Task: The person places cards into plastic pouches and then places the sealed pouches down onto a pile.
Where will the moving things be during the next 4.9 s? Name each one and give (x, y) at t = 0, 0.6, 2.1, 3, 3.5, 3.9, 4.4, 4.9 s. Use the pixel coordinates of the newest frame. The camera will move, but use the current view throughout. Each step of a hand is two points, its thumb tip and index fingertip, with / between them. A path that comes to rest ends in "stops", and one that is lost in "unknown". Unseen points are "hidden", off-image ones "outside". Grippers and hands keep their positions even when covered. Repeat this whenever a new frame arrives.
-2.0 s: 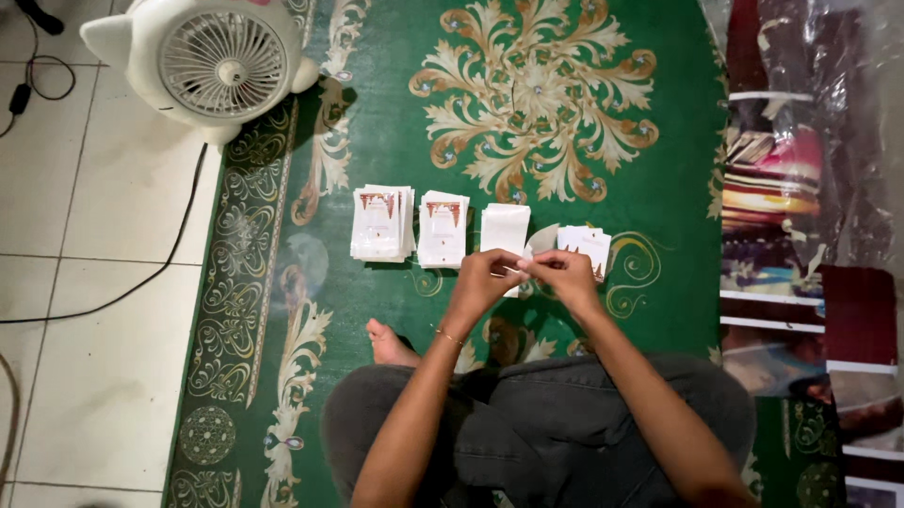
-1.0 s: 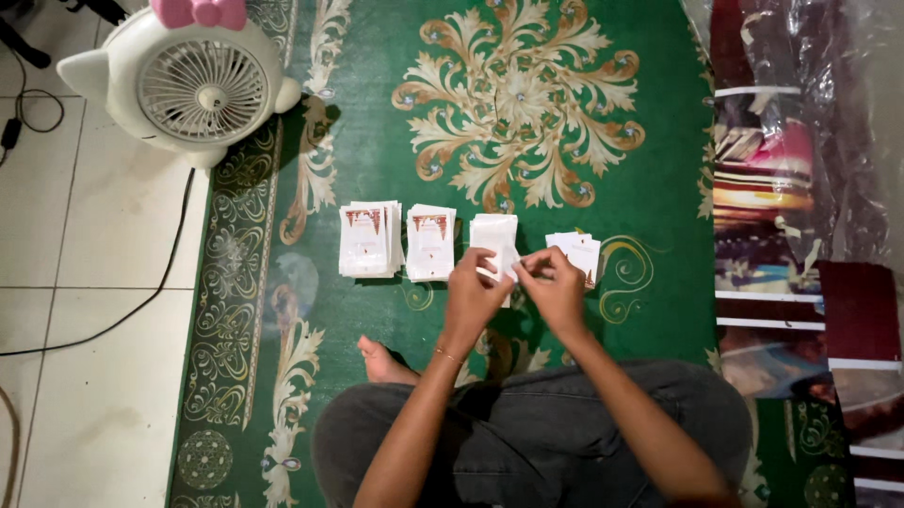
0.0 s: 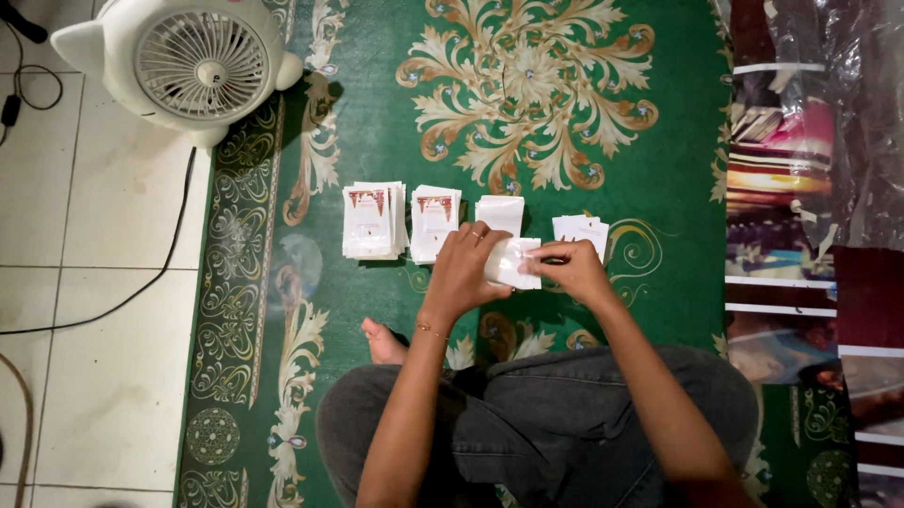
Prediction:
white card with red-brown print: (586, 236) (586, 236) (586, 236) (607, 241) (567, 247) (550, 252) (554, 255) (543, 262)
left hand: (510, 293)/(509, 237) (480, 252)/(475, 228) (512, 291)/(515, 246) (509, 292)/(506, 239) (529, 312)/(528, 258) (524, 308)/(523, 256) (526, 311)/(524, 259) (511, 294)/(506, 238)
right hand: (525, 273)/(525, 256) (540, 252)/(540, 239) (523, 273)/(517, 266) (606, 237)/(617, 232) (560, 257)/(578, 237) (538, 280)/(574, 219) (547, 278)/(543, 258) (542, 283)/(544, 245)

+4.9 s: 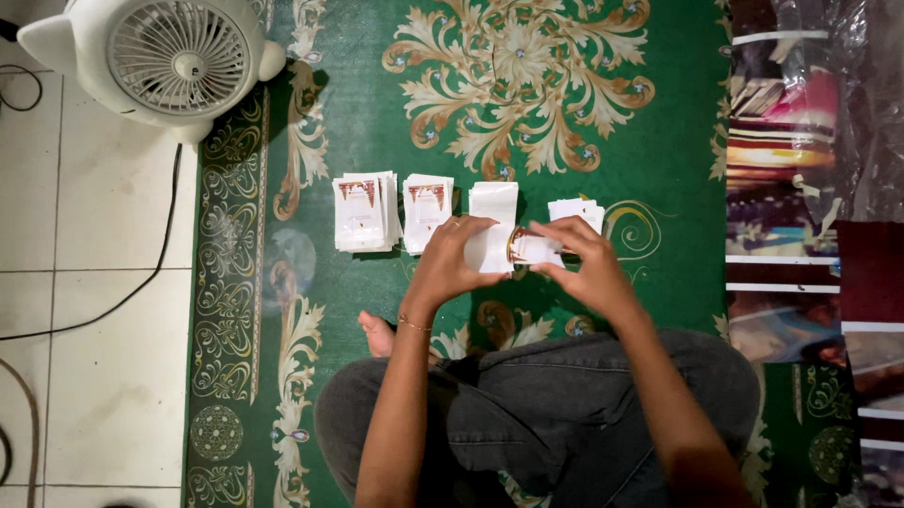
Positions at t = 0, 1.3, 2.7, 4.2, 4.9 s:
clear plastic pouch: (487, 250) (495, 259) (526, 240) (454, 228) (432, 220)
white card with red-brown print: (534, 248) (525, 259) (531, 240) (454, 231) (432, 224)
left hand: (504, 282)/(497, 225) (506, 290)/(512, 237) (487, 241)/(485, 223) (373, 206)/(377, 196) (378, 207)/(382, 195)
right hand: (536, 269)/(536, 231) (528, 277)/(525, 275) (551, 248)/(567, 230) (473, 198)/(479, 200) (483, 193)/(490, 168)

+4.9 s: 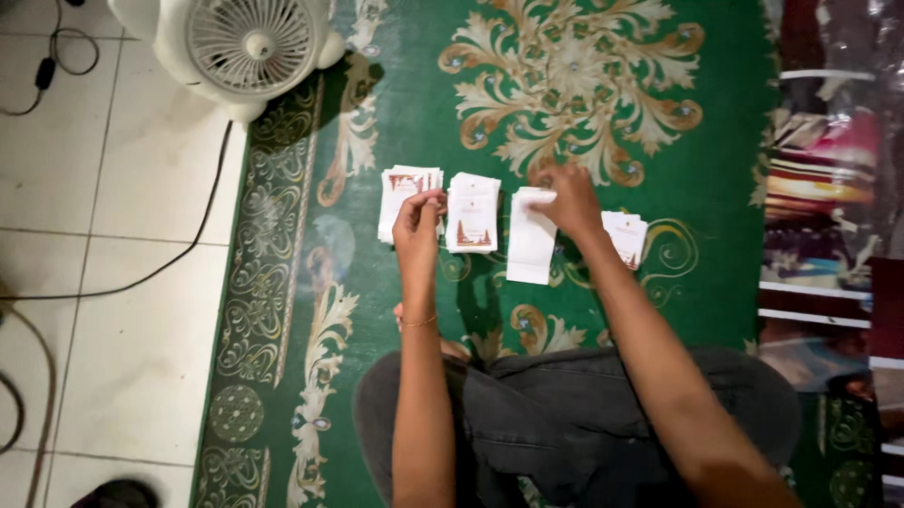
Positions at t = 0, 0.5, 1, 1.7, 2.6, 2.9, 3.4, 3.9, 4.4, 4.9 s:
clear plastic pouch: (533, 236) (538, 231) (547, 225) (583, 255) (589, 247) (583, 233) (573, 223) (568, 221) (578, 216) (562, 210)
left hand: (432, 199)/(437, 187) (437, 199)/(442, 188) (432, 199)/(437, 187) (572, 259)/(564, 273) (562, 253)/(548, 267) (565, 255)/(549, 269) (564, 234)/(571, 250) (545, 215)/(543, 201) (549, 222)/(556, 194) (552, 236)/(559, 226)
right hand: (528, 196)/(538, 173) (549, 199)/(548, 196) (556, 202)/(556, 201) (566, 268)/(569, 243) (566, 256)/(579, 255) (587, 251)/(595, 253) (588, 247)/(576, 246) (556, 252)/(557, 250) (570, 254)/(568, 248) (572, 252)/(562, 228)

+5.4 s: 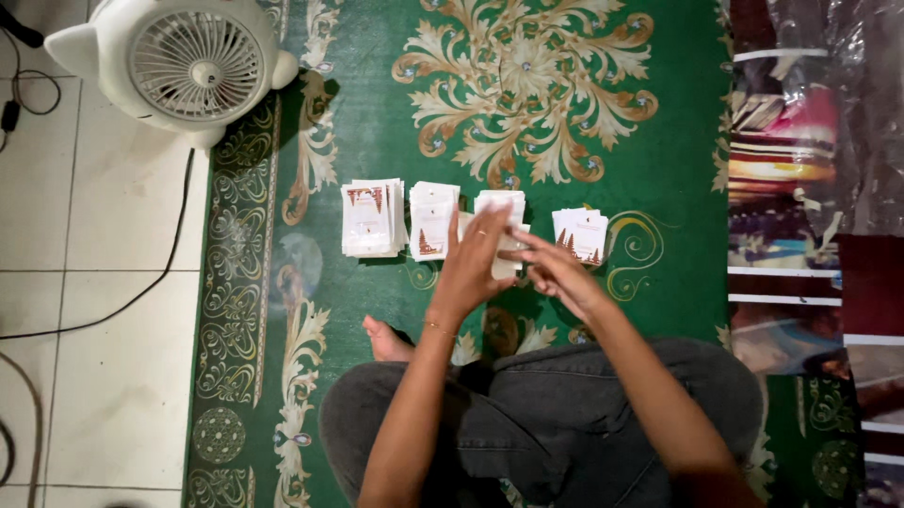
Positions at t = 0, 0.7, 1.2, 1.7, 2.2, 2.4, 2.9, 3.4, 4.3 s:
clear plastic pouch: (497, 241) (506, 248) (511, 248) (511, 247) (511, 248) (523, 255) (514, 264) (516, 267) (503, 252)
white card with red-brown print: (585, 237) (585, 237) (585, 237) (598, 241) (603, 234) (593, 215) (567, 245) (561, 249) (557, 252)
left hand: (514, 283)/(508, 197) (511, 277)/(512, 224) (520, 276)/(513, 221) (523, 271)/(511, 217) (521, 272)/(510, 218) (533, 285)/(527, 227) (535, 296)/(528, 241) (538, 303)/(531, 251) (518, 280)/(506, 227)
right hand: (526, 252)/(515, 231) (549, 250)/(532, 239) (588, 248)/(614, 218) (611, 229)/(620, 217) (618, 225)/(624, 215) (612, 214)/(623, 202) (550, 265)/(587, 218) (548, 266)/(546, 243) (550, 266)/(553, 223)

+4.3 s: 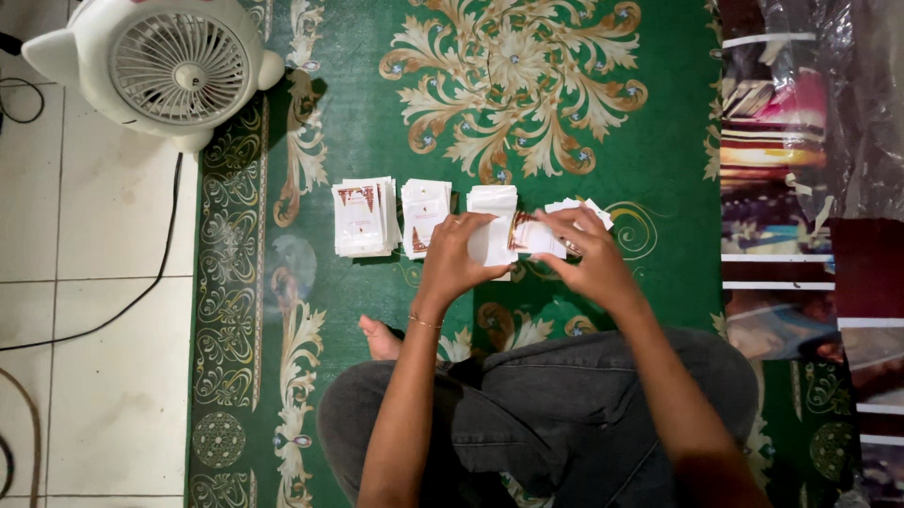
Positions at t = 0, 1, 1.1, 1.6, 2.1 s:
right hand: (539, 256)/(540, 212) (529, 264)/(525, 233) (528, 264)/(524, 235) (528, 265)/(527, 225) (526, 267)/(528, 223)

